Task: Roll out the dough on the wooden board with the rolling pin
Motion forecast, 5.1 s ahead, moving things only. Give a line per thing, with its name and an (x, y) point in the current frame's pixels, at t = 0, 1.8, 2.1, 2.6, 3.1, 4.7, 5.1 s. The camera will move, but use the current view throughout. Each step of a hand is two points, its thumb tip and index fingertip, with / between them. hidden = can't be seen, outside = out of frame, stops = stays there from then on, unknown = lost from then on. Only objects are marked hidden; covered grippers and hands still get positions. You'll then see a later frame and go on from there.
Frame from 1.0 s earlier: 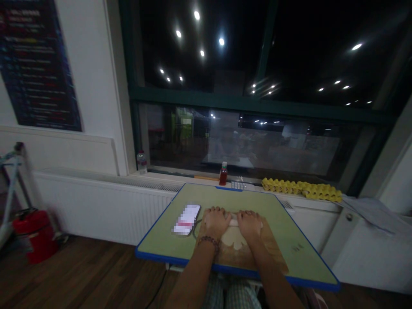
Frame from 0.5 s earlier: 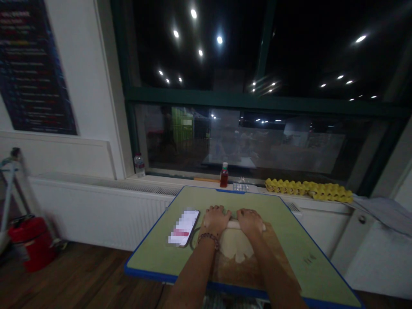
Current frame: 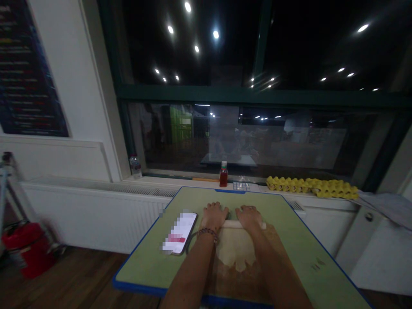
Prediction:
right hand: (238, 209)/(241, 211) (242, 221)/(242, 221) (243, 225)/(243, 225) (243, 224)/(243, 223) (243, 222)/(242, 222) (241, 223)/(239, 223) (239, 225)/(236, 223)

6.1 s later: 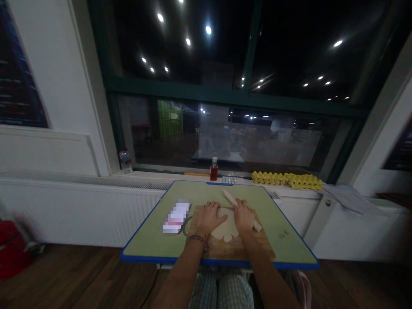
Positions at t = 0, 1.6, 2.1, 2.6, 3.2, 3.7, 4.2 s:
wooden rolling pin: (241, 209) (240, 209) (240, 208) (241, 206) (239, 207) (226, 216) (224, 215)
flat sheet of dough: (225, 226) hidden (214, 202) (222, 217) (225, 223) stops
right hand: (238, 206)/(238, 203) (235, 207)/(235, 203) (236, 206)/(236, 202) (238, 205)/(238, 199) (235, 205)/(235, 200) (223, 209)/(222, 211) (229, 209)/(229, 209)

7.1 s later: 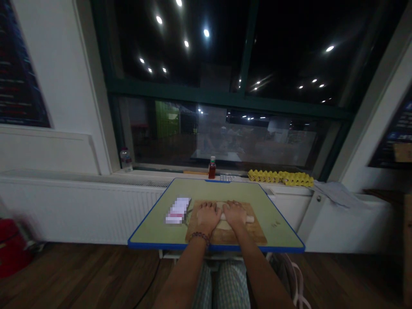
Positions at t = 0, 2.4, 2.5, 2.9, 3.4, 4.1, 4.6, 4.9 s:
wooden rolling pin: (227, 218) (224, 214) (224, 214) (226, 219) (226, 219) (223, 212) stops
left hand: (218, 209)/(215, 207) (216, 208)/(214, 197) (215, 208)/(213, 197) (216, 213)/(216, 205) (217, 212)/(216, 204) (216, 201)/(211, 193) (214, 195)/(210, 190) (215, 196)/(209, 190)

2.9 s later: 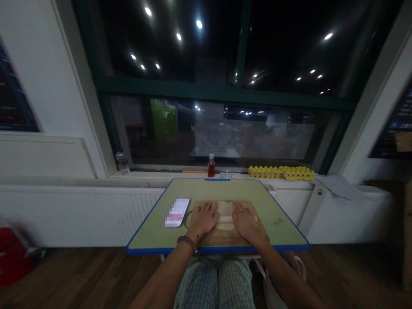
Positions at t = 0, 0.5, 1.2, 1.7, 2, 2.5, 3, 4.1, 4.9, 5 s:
wooden rolling pin: (227, 219) (227, 218) (224, 211) stops
left hand: (217, 213)/(216, 204) (218, 212)/(217, 204) (216, 200)/(210, 192) (215, 195)/(209, 189) (215, 196)/(208, 189) (221, 204)/(214, 197) (221, 205)/(216, 196) (217, 201)/(211, 193) (219, 202)/(213, 191) (217, 200)/(210, 188)
right hand: (235, 213)/(233, 204) (234, 212)/(232, 204) (229, 200)/(232, 195) (229, 194)/(233, 191) (227, 195)/(233, 192) (230, 202)/(230, 195) (231, 205)/(231, 200) (228, 199)/(231, 194) (230, 203)/(229, 199) (229, 201)/(229, 197)

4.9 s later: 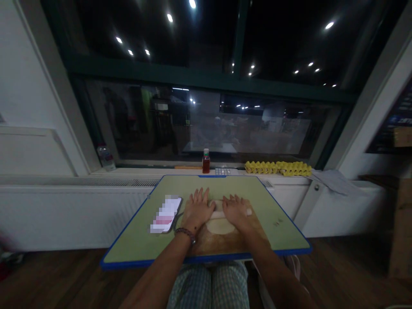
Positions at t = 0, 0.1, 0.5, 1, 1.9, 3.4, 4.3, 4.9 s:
wooden rolling pin: (220, 215) (219, 213) (218, 211) (222, 218) (221, 213) (221, 213) (224, 221) (226, 225)
left hand: (213, 202)/(207, 189) (211, 200)/(204, 187) (210, 197)/(202, 187) (215, 209)/(211, 198) (210, 201)/(205, 192) (214, 206)/(208, 198) (219, 216)/(213, 206) (220, 222)/(216, 211)

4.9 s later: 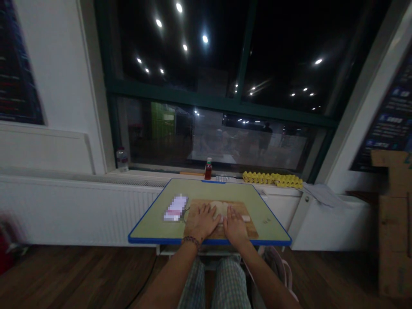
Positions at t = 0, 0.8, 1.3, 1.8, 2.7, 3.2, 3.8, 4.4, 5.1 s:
wooden rolling pin: (224, 220) (221, 214) (220, 212) (219, 211) (218, 209) (217, 208) stops
left hand: (219, 216)/(216, 209) (215, 206)/(212, 203) (214, 203)/(210, 201) (214, 202)/(210, 203) (210, 197)/(207, 201) (209, 194)/(207, 197) (211, 192)/(210, 195) (212, 188)/(210, 193) (214, 190)/(211, 195)
right hand: (225, 218)/(228, 207) (220, 207)/(221, 205) (219, 205)/(219, 203) (219, 202)/(219, 203) (218, 197)/(220, 201) (217, 194)/(218, 198) (212, 201)/(212, 202) (216, 196)/(217, 198) (216, 196)/(218, 199)

